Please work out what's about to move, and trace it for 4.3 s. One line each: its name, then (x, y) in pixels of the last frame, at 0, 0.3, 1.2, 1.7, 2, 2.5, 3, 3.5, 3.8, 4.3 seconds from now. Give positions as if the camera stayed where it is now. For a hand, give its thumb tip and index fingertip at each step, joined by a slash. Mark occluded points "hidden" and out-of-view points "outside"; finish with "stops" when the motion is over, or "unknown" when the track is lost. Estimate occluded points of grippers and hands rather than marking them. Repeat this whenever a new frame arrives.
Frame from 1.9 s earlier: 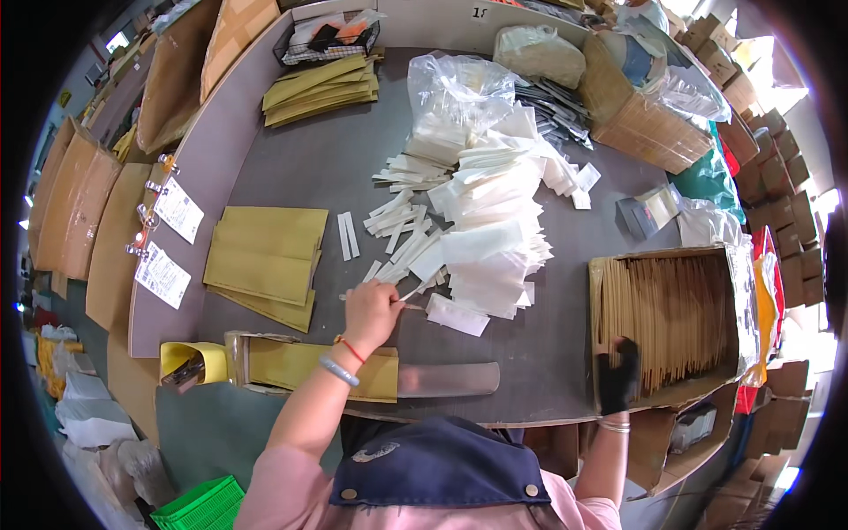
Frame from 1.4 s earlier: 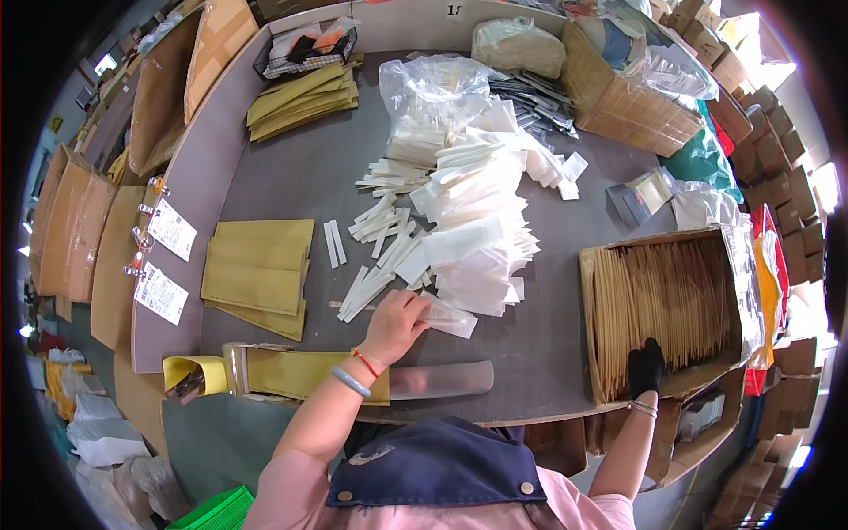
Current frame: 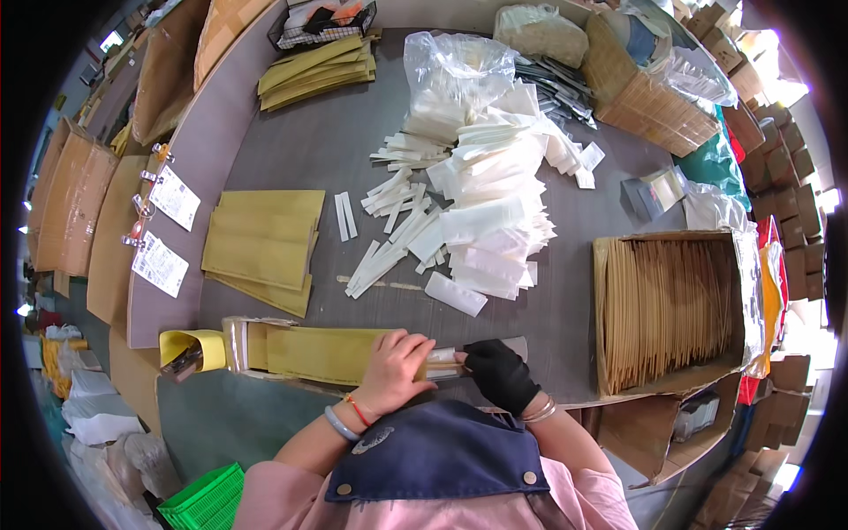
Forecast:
curved metal guide scoop: (464, 358) (464, 358) (475, 351) (477, 353) (474, 361) (435, 357) stops
kraft paper sleeve: (342, 355) (345, 354) (259, 255) (256, 282) stops
folded white napkin: (454, 294) (454, 294) (454, 294) (454, 294) (454, 294) (454, 294) (454, 294) (453, 309) (450, 312) (444, 356)
pair of wooden chopsticks: hidden hidden hidden hidden hidden hidden hidden hidden (675, 284) (527, 290)
narrow white toothpick packet: hidden hidden hidden hidden hidden (383, 268) (401, 281) (442, 306) (448, 307) (440, 355)
left hand: (425, 389)/(427, 345) (428, 378)/(435, 337) (325, 264)/(323, 259) (398, 359)/(365, 314) (399, 360)/(365, 313) (386, 303)/(374, 275) (391, 292)/(388, 293) (431, 315)/(428, 311) (431, 313)/(429, 301) (426, 365)/(428, 350)
right hand: (477, 364)/(473, 354) (441, 378)/(446, 351) (483, 373)/(496, 334) (480, 379)/(488, 338) (475, 385)/(482, 344) (450, 356)/(459, 319) (645, 344)/(655, 338) (641, 341)/(648, 333) (663, 339)/(668, 333) (540, 337)/(535, 333)

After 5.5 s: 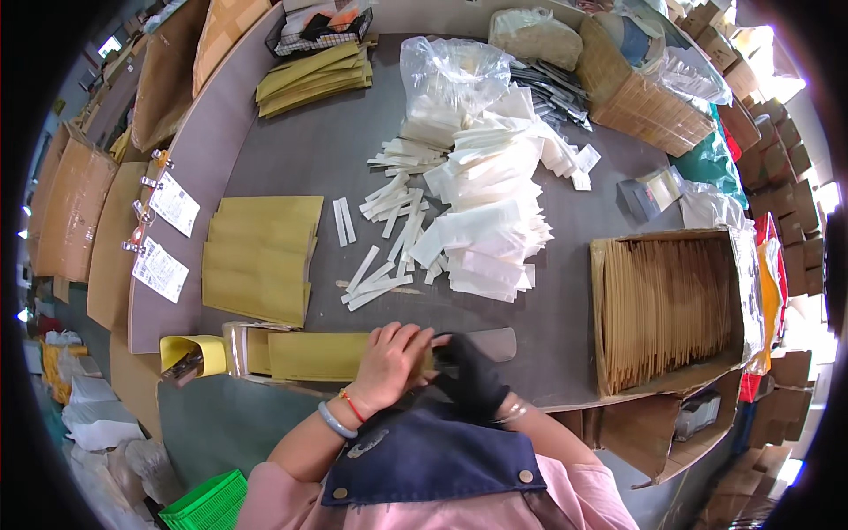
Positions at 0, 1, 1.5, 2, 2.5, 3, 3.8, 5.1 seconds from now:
curved metal guide scoop: (477, 346) (491, 352) (486, 356) (433, 362) (442, 358) (442, 358) (442, 358) (465, 358)
kraft paper sleeve: (344, 356) (252, 292) stops
folded white napkin: hidden hidden hidden hidden (468, 226) (433, 286) (446, 357) hidden
narrow white toothpick packet: hidden hidden hidden (388, 286) (436, 249) (421, 284) (443, 359) hidden
left hand: (420, 379)/(434, 336) (377, 349)/(360, 310) (400, 361)/(363, 317) (387, 332)/(368, 296) (418, 259)/(416, 254) (406, 295)/(402, 295) (421, 361)/(421, 357) (394, 367)/(406, 353)
right hand: (438, 372)/(447, 341) (504, 377)/(516, 337) (502, 382)/(509, 343) (439, 372)/(445, 335) (640, 337)/(655, 331) (644, 337)/(649, 331) (553, 345)/(553, 340) (481, 382)/(489, 344)

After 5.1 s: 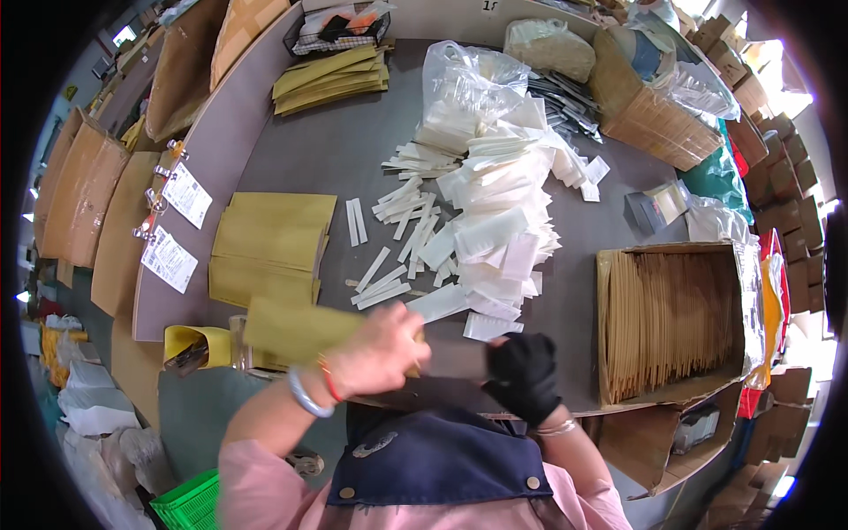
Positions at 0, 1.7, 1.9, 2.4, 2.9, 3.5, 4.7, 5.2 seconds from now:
curved metal guide scoop: (470, 359) (456, 359) (456, 359) (456, 359) (456, 359) (498, 339) (441, 363) (441, 363)
kraft paper sleeve: (331, 338) (268, 234) (268, 234) (268, 234) (268, 234) hidden hidden hidden
kraft paper sleeve: hidden (326, 354) (326, 354) (326, 354) (349, 358) (294, 261) (268, 239) (268, 239)
folded white napkin: (439, 303) (440, 304) (439, 303) (450, 359) (447, 365) hidden hidden hidden
pair of wooden chopsticks: hidden hidden (669, 309) (483, 346) (449, 362) hidden hidden hidden
narrow white toothpick packet: hidden (434, 309) (435, 307) (444, 367) hidden hidden hidden hidden
narrow white toothpick packet: hidden hidden hidden hidden hidden hidden (397, 296) (470, 286)
left hand: (400, 366)/(412, 352) (425, 317)/(421, 299) (425, 319)/(422, 303) (428, 376)/(439, 346) (424, 393)/(428, 346) (351, 311)/(362, 297) (385, 301)/(380, 299) (456, 295)/(453, 290)
right hand: (484, 385)/(494, 347) (646, 348)/(653, 343) (660, 352)/(664, 347) (530, 366)/(524, 351) (495, 370)/(497, 362) (502, 378)/(523, 343) (626, 349)/(640, 339) (642, 353)/(646, 349)

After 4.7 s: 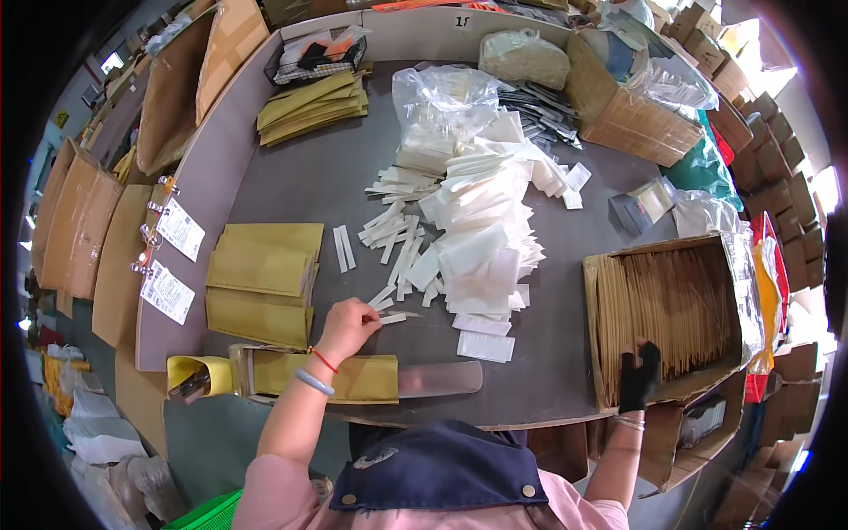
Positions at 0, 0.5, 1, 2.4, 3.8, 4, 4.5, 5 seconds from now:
curved metal guide scoop: (435, 380) (435, 380) (435, 380) (435, 380) (480, 377) (475, 385) (442, 383) (443, 381)
folded white napkin: (504, 270) (504, 270) (506, 276) (444, 377) hidden hidden hidden hidden
pair of wooden chopsticks: hidden hidden (653, 296) (471, 371) hidden hidden hidden hidden
narrow white toothpick packet: (388, 319) (457, 305) (505, 263) (428, 376) hidden hidden hidden hidden
left hand: (378, 325)/(373, 323) (444, 314)/(441, 310) (501, 273)/(499, 269) (415, 395)/(414, 368) (400, 383)/(363, 341) (402, 382)/(363, 339) (424, 279)/(411, 271) (394, 267)/(386, 264)
right hand: (621, 351)/(634, 341) (638, 353)/(641, 349) (654, 354)/(657, 352) (528, 382)/(519, 369) (504, 403)/(512, 365) (492, 407)/(496, 369) (482, 380)/(494, 352) (504, 367)/(513, 345)

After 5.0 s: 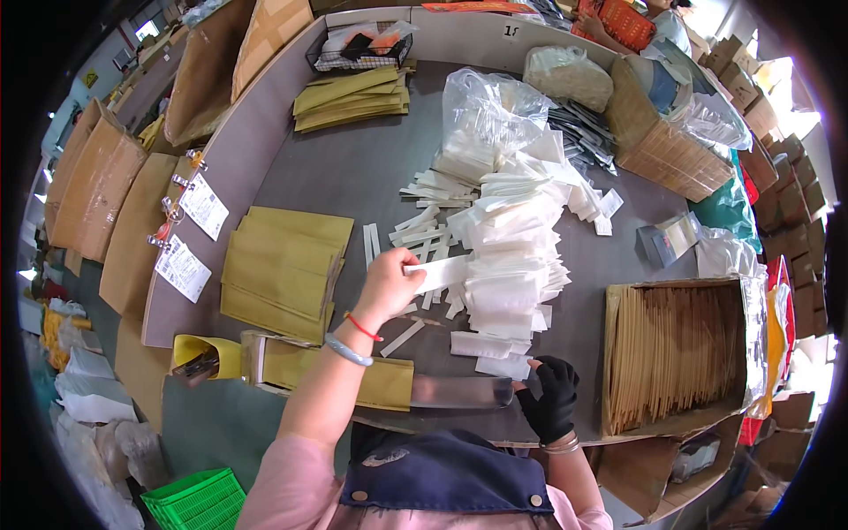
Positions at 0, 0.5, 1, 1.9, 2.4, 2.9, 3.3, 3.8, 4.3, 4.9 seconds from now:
curved metal guide scoop: (457, 392) (455, 393) (464, 394) (464, 394) (464, 394) (464, 394) (464, 394) (502, 385) (491, 399) (466, 396)
kraft paper sleeve: (335, 375) (335, 375) (335, 375) (335, 375) (335, 375) (341, 373) (356, 379) (334, 332) (282, 273) (282, 273)
folded white napkin: (440, 273) (393, 308) (398, 309) (458, 381) (453, 388) (454, 389) (438, 388) hidden hidden hidden
pair of wooden chopsticks: hidden hidden hidden hidden (695, 331) (484, 393) (463, 387) hidden hidden hidden
narrow white toothpick packet: (401, 338) (401, 338) (401, 338) (409, 333) (452, 394) (448, 397) hidden hidden hidden hidden
left hand: (423, 272)/(415, 267) (359, 302)/(355, 285) (383, 313)/(379, 295) (394, 341)/(392, 337) (438, 392)/(441, 387) (413, 409)/(414, 374) (432, 415)/(440, 373) (385, 365)/(398, 360) (409, 387)/(376, 340) (375, 314)/(372, 306)
right hand: (518, 385)/(531, 364) (512, 382)/(523, 360) (567, 380)/(579, 363) (653, 381)/(661, 376) (671, 389)/(674, 383) (535, 404)/(531, 396) (500, 393)/(502, 384) (500, 412)/(521, 379) (490, 422)/(500, 387) (631, 354)/(655, 341)

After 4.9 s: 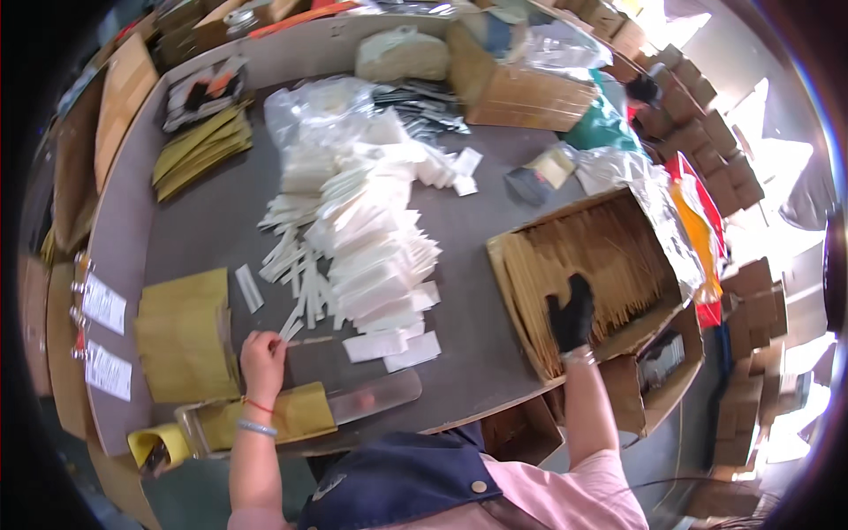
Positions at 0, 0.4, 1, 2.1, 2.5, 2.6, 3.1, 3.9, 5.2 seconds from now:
curved metal guide scoop: (371, 397) (371, 397) (371, 397) (371, 397) (371, 397) (371, 397) (371, 397) (371, 397) (394, 406)
kraft paper sleeve: (265, 420) (265, 420) (265, 420) (265, 420) (265, 420) (265, 420) (265, 420) (279, 414) (291, 413)
folded white napkin: (375, 344) (375, 344) (384, 342) (362, 333) (358, 373) (360, 373) (381, 384) hidden hidden
pair of wooden chopsticks: hidden hidden hidden (458, 316) (435, 333) (436, 333) (442, 334) (391, 391) hidden
narrow white toothpick packet: (290, 329) (286, 327) (367, 339) (356, 338) (357, 369) (362, 369) (377, 384) hidden hidden
left hand: (283, 346)/(277, 341) (276, 335)/(273, 333) (360, 353)/(358, 337) (337, 346)/(333, 340) (345, 386)/(341, 381) (347, 384)/(342, 379) (356, 386)/(349, 385) (367, 427)/(349, 381) (360, 419)/(369, 406)
right hand: (546, 297)/(566, 276) (575, 277)/(594, 270) (573, 314)/(583, 310) (509, 336)/(504, 330) (489, 349)/(479, 337) (487, 350)/(478, 338) (491, 351)/(482, 339) (424, 390)/(420, 384) (418, 412)/(403, 367)

